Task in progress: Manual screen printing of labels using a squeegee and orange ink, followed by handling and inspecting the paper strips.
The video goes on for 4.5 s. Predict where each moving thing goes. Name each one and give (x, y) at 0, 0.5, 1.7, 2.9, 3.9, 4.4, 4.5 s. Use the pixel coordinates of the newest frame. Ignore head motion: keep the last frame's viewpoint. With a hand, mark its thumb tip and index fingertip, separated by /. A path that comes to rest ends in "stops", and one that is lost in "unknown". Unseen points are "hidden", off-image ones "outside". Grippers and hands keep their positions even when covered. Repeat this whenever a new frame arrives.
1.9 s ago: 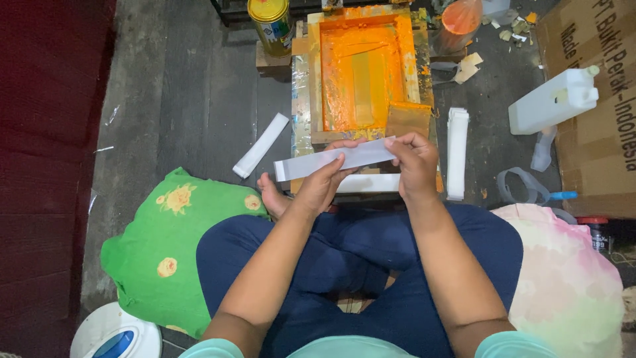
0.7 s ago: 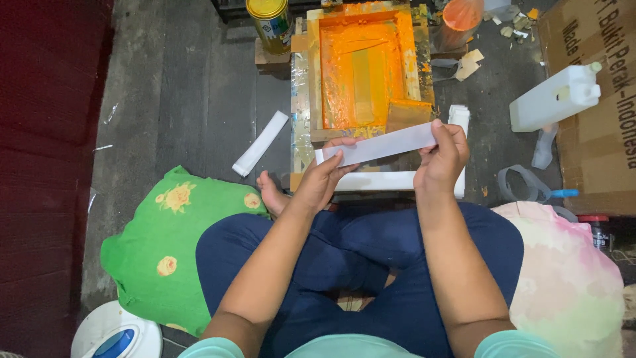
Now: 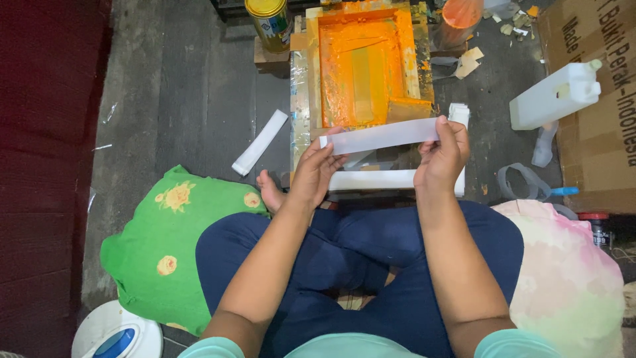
translucent white strip: (381, 136) (378, 136) (371, 130) (365, 138) (359, 136) (362, 135) (364, 135)
left hand: (332, 143)/(339, 127) (329, 142)/(330, 125) (317, 140)/(315, 133) (313, 138)/(310, 124) (305, 135)/(291, 117) (299, 131)/(304, 112) (300, 131)/(306, 112)
right hand: (445, 118)/(445, 128) (443, 118)/(442, 127) (428, 120)/(427, 121) (407, 127)/(419, 118) (394, 141)/(404, 119) (399, 135)/(411, 123) (401, 134)/(411, 123)

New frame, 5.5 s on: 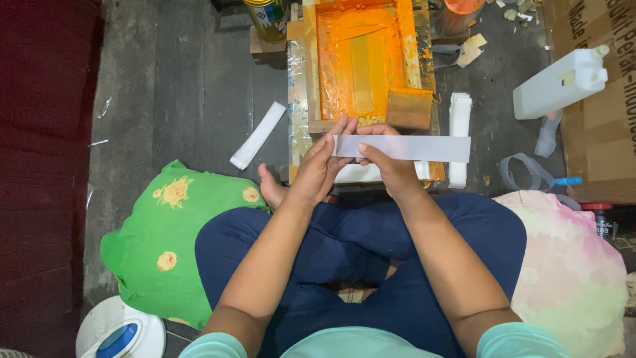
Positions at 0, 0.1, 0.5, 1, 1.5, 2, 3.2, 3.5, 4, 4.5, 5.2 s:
translucent white strip: (401, 147) (402, 149) (406, 152) (408, 152) (404, 151) (382, 146) (333, 140) (326, 138) (316, 137) (309, 136) (313, 131)
left hand: (329, 133)/(345, 116) (330, 134)/(346, 117) (345, 140)/(358, 127) (355, 143)/(364, 154) (348, 142)/(361, 146) (324, 132)/(337, 116) (275, 130)/(284, 109) (267, 129)/(275, 108) (259, 128)/(266, 107) (252, 127)/(259, 106) (262, 122)/(269, 103)

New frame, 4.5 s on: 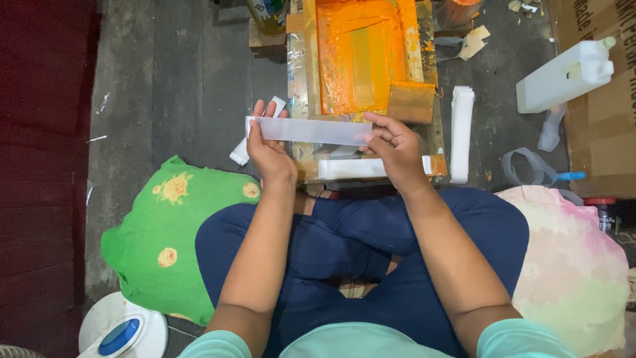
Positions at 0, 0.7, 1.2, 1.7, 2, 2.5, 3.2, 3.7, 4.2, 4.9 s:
translucent white strip: (309, 131) (313, 126) (315, 127) (314, 143) (315, 152) (321, 154) (314, 148) (327, 143) (350, 137) (376, 131)
left hand: (252, 122)/(258, 101) (262, 117)/(269, 98) (280, 116)/(293, 99) (330, 130)/(343, 127) (349, 140)/(359, 135) (353, 140)/(365, 142) (342, 132)/(358, 133) (338, 131)/(355, 123) (336, 130)/(352, 122) (332, 129)/(349, 121)
right hand: (366, 137)/(365, 116) (371, 134)/(372, 123) (374, 132)/(375, 124) (365, 139)/(367, 135) (355, 145)/(357, 142) (347, 149)/(350, 148) (361, 144)/(360, 144) (382, 128)/(383, 129) (407, 117)/(408, 120) (436, 112)/(437, 115)

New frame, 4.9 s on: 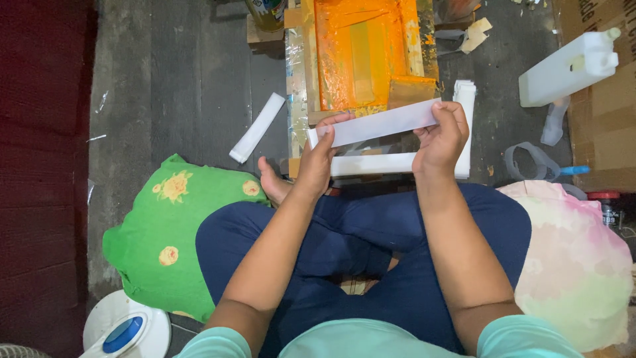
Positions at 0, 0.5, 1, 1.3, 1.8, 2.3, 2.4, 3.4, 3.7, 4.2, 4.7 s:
translucent white strip: (376, 125) (377, 123) (377, 125) (378, 125) (388, 114) (401, 106) (402, 105) (391, 106) (371, 130) (365, 137) (361, 159)
wooden screen printing frame with orange ink: (361, 50) (361, 50) (361, 50) (361, 50) (361, 50) (361, 50) (361, 50) (361, 50) (361, 50) (367, 47) (374, 30)
wooden squeegee: (412, 91) (412, 91) (412, 91) (412, 91) (412, 91) (412, 91) (412, 91) (412, 91) (412, 91) (428, 103) (448, 78)
left hand: (331, 124)/(348, 115) (335, 126)/(336, 114) (335, 126)/(334, 114) (335, 125)/(333, 115) (340, 128)/(336, 118) (355, 141)/(351, 128) (359, 143)/(355, 130) (371, 156)/(370, 146) (364, 156)/(361, 144) (356, 161)/(354, 147) (350, 187)/(349, 175)
right hand: (437, 106)/(438, 109) (438, 104)/(437, 106) (404, 114)/(409, 110) (386, 125)/(394, 111) (398, 117)/(410, 100) (411, 105)/(425, 97) (412, 105)/(426, 98) (408, 100)/(409, 93) (392, 125)/(398, 87) (390, 122)/(398, 89) (397, 89)/(417, 61)

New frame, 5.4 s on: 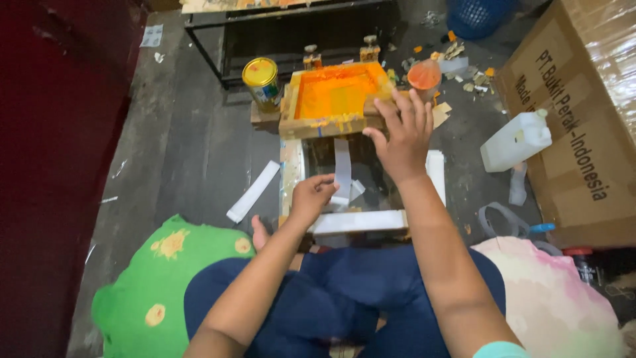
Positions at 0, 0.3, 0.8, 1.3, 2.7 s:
left hand: (336, 189)/(333, 181) (338, 200)/(336, 185) (349, 204)/(337, 188) stops
right hand: (364, 133)/(376, 102) (362, 134)/(375, 108) (363, 138)/(374, 114) stops

